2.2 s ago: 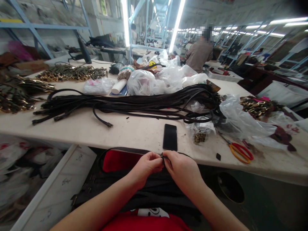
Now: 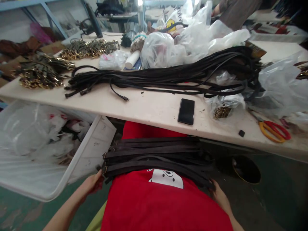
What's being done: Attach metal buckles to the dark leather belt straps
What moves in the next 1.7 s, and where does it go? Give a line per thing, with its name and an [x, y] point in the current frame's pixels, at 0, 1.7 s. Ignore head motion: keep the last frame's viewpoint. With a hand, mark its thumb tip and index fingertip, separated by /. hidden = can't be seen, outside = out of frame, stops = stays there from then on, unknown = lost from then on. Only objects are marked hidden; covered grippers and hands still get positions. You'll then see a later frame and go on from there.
right hand: [212, 183]/[211, 178] [152, 92]/[148, 93]

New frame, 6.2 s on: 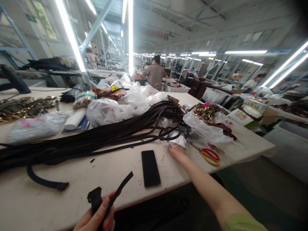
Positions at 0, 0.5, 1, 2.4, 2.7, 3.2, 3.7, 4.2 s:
dark leather strap with buckle: hidden [104, 217] [106, 219] outside outside outside outside [83, 213]
small metal buckle ring: hidden [182, 166] [179, 159] [139, 205] [140, 209] hidden hidden hidden

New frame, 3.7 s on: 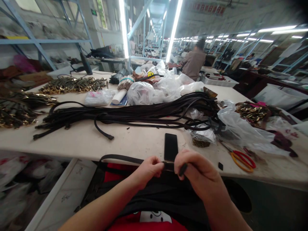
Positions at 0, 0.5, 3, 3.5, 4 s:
dark leather strap with buckle: [123, 158] [126, 149] [150, 207] hidden hidden
left hand: [165, 166]/[161, 166] [163, 161]/[160, 162] [95, 207]/[100, 189] [118, 190]/[123, 177] [120, 120]/[124, 121]
right hand: [176, 164]/[170, 165] [165, 160]/[161, 158] [212, 224]/[213, 197] [186, 199]/[184, 188] [169, 155]/[162, 151]

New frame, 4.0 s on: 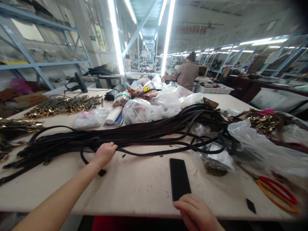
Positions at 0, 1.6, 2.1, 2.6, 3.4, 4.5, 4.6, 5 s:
dark leather strap with buckle: [142, 154] [139, 168] [130, 196] outside [163, 216] outside outside outside
small metal buckle ring: hidden hidden hidden hidden [217, 168] outside hidden hidden
left hand: [115, 148]/[119, 148] [71, 171]/[82, 168] unknown

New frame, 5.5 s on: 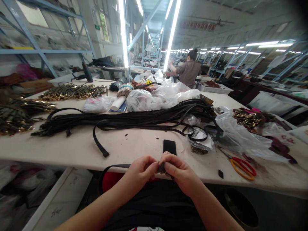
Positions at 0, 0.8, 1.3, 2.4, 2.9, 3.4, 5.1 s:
dark leather strap with buckle: [115, 167] [121, 167] [119, 168] [111, 230] hidden hidden hidden
dark leather strap with buckle: [96, 140] [96, 140] [96, 140] [96, 140] [96, 140] [129, 144] [181, 162]
left hand: [157, 164]/[156, 169] [160, 171]/[157, 173] [155, 170]/[150, 169] unknown
right hand: [165, 162]/[161, 164] [161, 171]/[157, 168] [158, 178]/[157, 170] outside unknown

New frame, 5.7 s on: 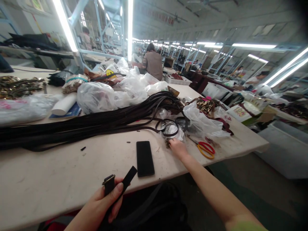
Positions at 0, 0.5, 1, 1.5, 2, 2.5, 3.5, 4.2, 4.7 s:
dark leather strap with buckle: [115, 198] [114, 213] [121, 212] [118, 209] [118, 215] [114, 223] outside outside outside
small metal buckle ring: hidden [167, 144] [135, 184] [133, 189] [132, 194] [121, 213] hidden hidden hidden
left hand: [124, 183]/[125, 184] [125, 198]/[126, 200] [122, 210]/[121, 218] [116, 207]/[116, 214] [117, 212]/[118, 221] [117, 214]/[119, 229] [123, 205]/[129, 191] outside/[112, 227] [129, 216]/[124, 218]
right hand: [171, 144]/[171, 144] [171, 147]/[170, 146] [140, 190]/[136, 191] [138, 192]/[133, 194] [136, 197]/[132, 199] [128, 209]/[118, 205] [119, 221]/[122, 225] outside unknown

